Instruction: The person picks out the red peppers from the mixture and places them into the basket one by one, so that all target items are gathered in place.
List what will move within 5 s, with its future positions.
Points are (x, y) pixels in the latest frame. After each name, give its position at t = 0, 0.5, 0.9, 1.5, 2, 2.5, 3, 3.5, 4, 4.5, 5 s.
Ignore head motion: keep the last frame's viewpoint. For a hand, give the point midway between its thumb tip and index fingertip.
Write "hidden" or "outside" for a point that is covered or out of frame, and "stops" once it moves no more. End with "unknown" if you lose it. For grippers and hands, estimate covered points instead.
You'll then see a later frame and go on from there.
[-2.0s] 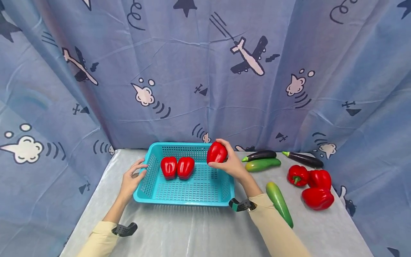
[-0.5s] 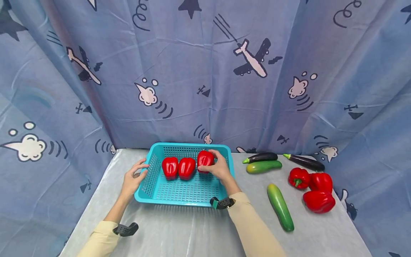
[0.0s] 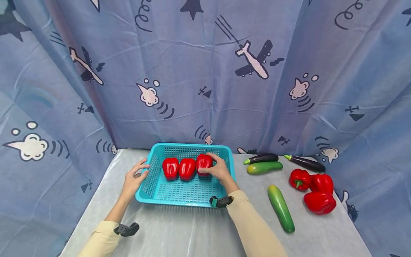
right hand: (210, 161) (210, 161) (210, 163) (211, 159) (218, 149) (234, 150) (265, 159) (288, 175) (299, 176) (315, 172) (327, 174)

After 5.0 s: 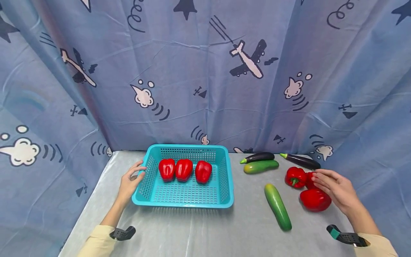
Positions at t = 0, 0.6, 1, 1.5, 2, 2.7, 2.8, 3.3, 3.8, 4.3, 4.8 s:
red bell pepper: (315, 199) (315, 199) (315, 199) (316, 201) (316, 195) (309, 183) (306, 181) (296, 176) (285, 174) (278, 173) (266, 175)
right hand: (322, 172) (330, 180) (327, 187) (324, 191) (324, 186) (314, 177) (312, 175) (305, 170) (297, 167) (289, 167) (274, 167)

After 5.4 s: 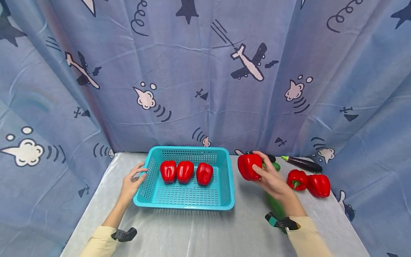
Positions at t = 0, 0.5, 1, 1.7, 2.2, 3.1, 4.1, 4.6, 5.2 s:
red bell pepper: (250, 167) (234, 164) (218, 165) (194, 172) (178, 174) (165, 187) stops
right hand: (259, 158) (242, 157) (224, 161) (199, 167) (184, 169) (170, 181) stops

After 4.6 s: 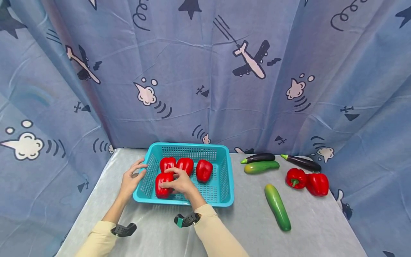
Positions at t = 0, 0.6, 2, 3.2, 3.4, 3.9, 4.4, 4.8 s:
right hand: (170, 177) (169, 180) (170, 181) (170, 180) (172, 178) (185, 171) (211, 167) (231, 168)

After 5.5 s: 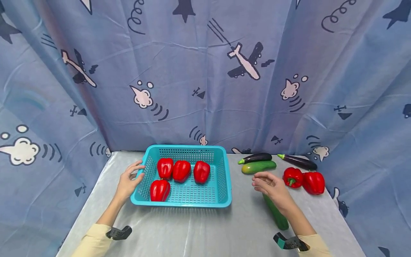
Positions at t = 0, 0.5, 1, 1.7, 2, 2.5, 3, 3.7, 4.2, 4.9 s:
red bell pepper: (313, 183) (313, 183) (313, 183) (313, 183) (313, 183) (313, 183) (313, 182) (317, 176) (310, 171) (278, 168)
right hand: (261, 177) (282, 179) (304, 172) (310, 167) (317, 166) (321, 170) (317, 175) (324, 171) (318, 163) (287, 162)

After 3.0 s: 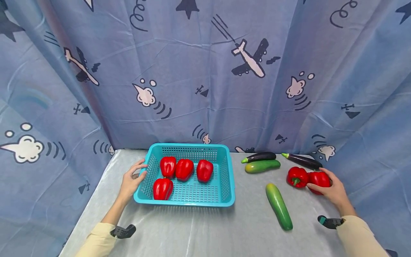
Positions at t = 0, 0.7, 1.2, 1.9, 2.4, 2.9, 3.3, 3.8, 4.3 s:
red bell pepper: (319, 183) (323, 177) (316, 172) (284, 168) (265, 167) (255, 168) (242, 166) (230, 163) (217, 165)
right hand: (322, 175) (330, 171) (324, 163) (292, 162) (274, 161) (263, 162) (251, 161) (238, 156) (225, 159)

